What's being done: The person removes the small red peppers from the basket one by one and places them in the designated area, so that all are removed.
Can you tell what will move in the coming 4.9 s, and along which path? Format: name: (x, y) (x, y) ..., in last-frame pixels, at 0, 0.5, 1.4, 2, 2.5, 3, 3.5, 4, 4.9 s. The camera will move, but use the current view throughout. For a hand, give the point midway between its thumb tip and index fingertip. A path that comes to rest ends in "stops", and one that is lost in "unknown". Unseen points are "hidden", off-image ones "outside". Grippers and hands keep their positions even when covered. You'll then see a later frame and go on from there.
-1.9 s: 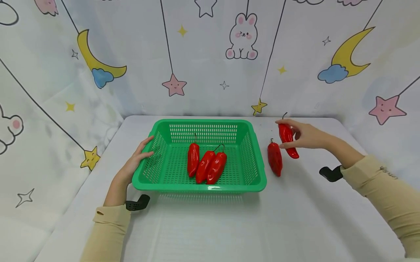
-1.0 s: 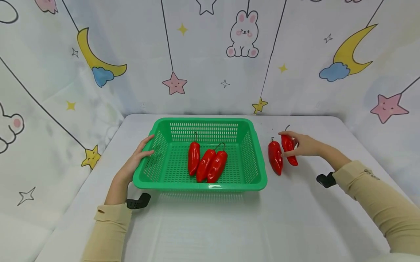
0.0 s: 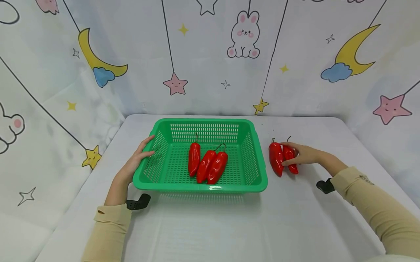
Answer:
right hand: (284, 155) (286, 155) (290, 144) (281, 138) (267, 134) (254, 129) (242, 125) (230, 125) (203, 128)

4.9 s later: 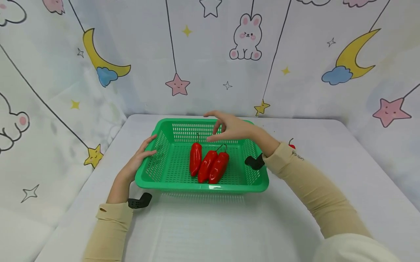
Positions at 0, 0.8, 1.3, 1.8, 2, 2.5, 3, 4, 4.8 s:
small red pepper: (196, 159) (196, 159) (196, 159) (196, 159) (194, 159) (194, 160) (194, 160) (194, 150) (202, 139)
right hand: (206, 129) (192, 138) (189, 147) (187, 153) (186, 154) (185, 156) (187, 159) (186, 148) (193, 136)

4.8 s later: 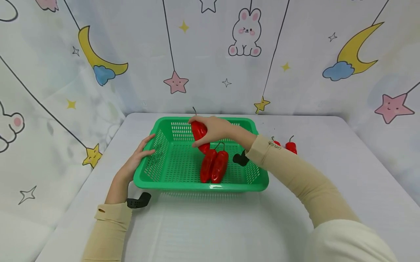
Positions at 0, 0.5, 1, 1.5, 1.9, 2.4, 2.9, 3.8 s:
small red pepper: (200, 138) (216, 134) (238, 134) (255, 134) (265, 134) (276, 135) (286, 137) (300, 142)
right hand: (191, 135) (207, 132) (230, 130) (247, 130) (257, 130) (268, 130) (279, 131) (294, 137)

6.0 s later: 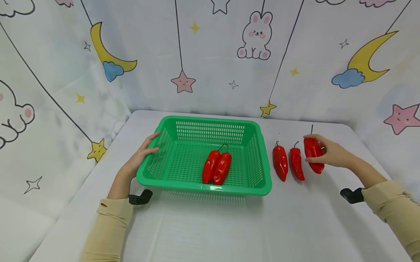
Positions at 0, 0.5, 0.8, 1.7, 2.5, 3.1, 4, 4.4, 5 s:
small red pepper: (314, 155) (312, 158) (310, 160) (305, 165) stops
right hand: (309, 150) (306, 154) (305, 156) (300, 161) (307, 148) (307, 143) (296, 133) (288, 129) (271, 120)

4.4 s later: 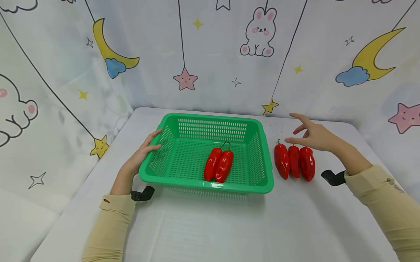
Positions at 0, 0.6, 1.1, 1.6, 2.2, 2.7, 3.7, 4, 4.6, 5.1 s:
right hand: (291, 128) (273, 118) (253, 116) (232, 117) (217, 121) (210, 127) (203, 148) (204, 150) (203, 157) (202, 159)

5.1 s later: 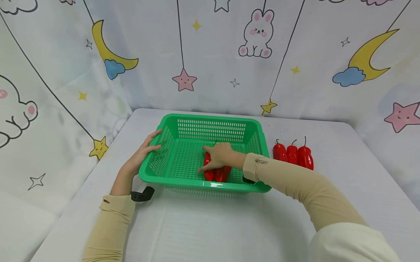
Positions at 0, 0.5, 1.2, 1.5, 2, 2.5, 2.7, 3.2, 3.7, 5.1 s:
small red pepper: (209, 166) (210, 166) (210, 160) (210, 154) (214, 145) (224, 140) (232, 138) (245, 137) (259, 137) (308, 141)
right hand: (201, 159) (202, 163) (202, 157) (201, 151) (204, 142) (214, 137) (221, 135) (234, 133) (248, 132) (301, 134)

